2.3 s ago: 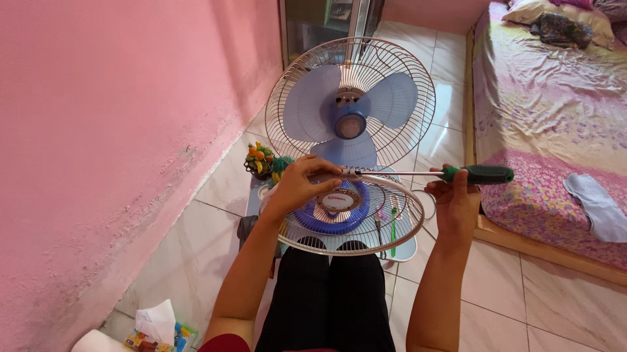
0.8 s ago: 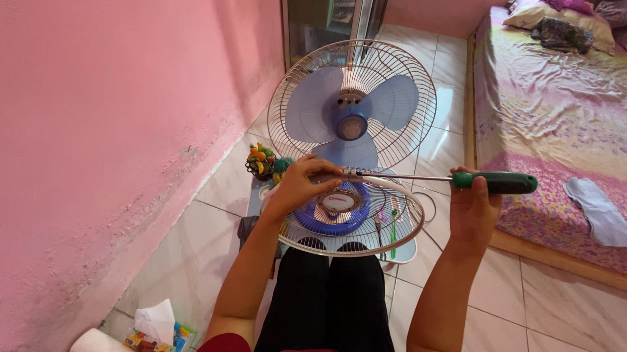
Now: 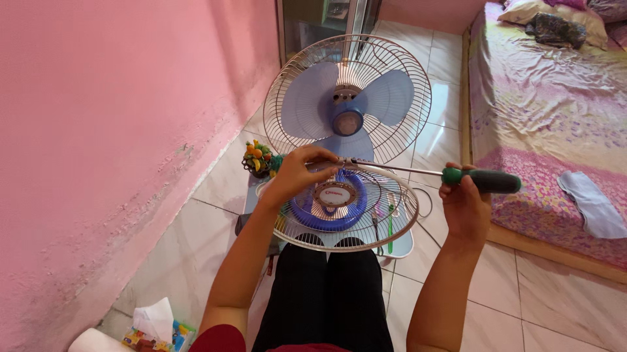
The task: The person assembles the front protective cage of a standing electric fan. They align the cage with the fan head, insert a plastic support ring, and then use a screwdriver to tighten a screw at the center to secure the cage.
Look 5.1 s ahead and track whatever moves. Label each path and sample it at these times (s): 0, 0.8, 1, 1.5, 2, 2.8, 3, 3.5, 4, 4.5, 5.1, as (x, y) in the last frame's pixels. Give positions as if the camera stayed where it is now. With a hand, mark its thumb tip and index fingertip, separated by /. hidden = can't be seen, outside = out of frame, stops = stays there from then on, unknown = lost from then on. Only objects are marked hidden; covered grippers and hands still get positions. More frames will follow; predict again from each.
left hand: (335, 171)/(335, 157) (347, 175)/(345, 159) (344, 172)/(344, 157) (342, 169)/(344, 155) (343, 173)/(343, 159) (341, 173)/(338, 159) (341, 173)/(338, 158) (344, 175)/(338, 160) (346, 176)/(343, 160) (344, 173)/(350, 156) (326, 158)/(336, 139)
right hand: (467, 181)/(467, 168) (469, 167)/(464, 168) (472, 166)/(463, 167) (461, 169)/(457, 166) (464, 170)/(457, 167) (479, 177)/(478, 161) (478, 179)/(479, 161) (474, 176)/(482, 160) (481, 179)/(486, 169) (480, 178)/(480, 169) (491, 184)/(476, 168)

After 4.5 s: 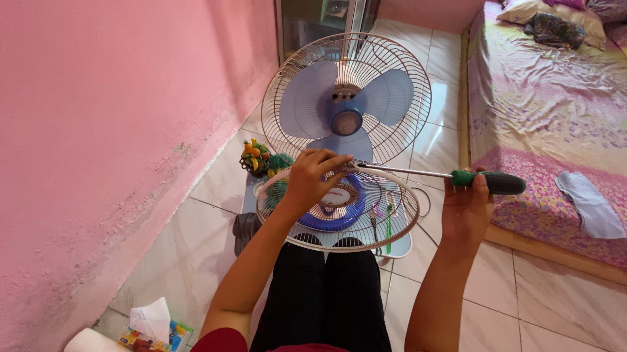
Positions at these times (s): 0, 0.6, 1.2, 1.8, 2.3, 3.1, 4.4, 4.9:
green and black screwdriver: (452, 177) (452, 179) (443, 175) (431, 177) (427, 178) (410, 179) (420, 216) (402, 225)
front fan cage with blue centre ring: (335, 198) (335, 193) (335, 187) (335, 189) (336, 187) (336, 186) stops
left hand: (345, 173)/(351, 156) (326, 157)/(337, 139) (316, 145)/(333, 128) (298, 152)/(294, 141) (275, 164)/(274, 158) (295, 172)/(284, 156) (419, 228)/(418, 219) (403, 226)/(403, 225)
right hand: (481, 180)/(482, 171) (492, 186)/(477, 170) (477, 184)/(464, 174) (462, 184)/(450, 177) (457, 183)/(445, 176) (434, 191)/(437, 176) (423, 220)/(425, 215) (404, 221)/(405, 220)

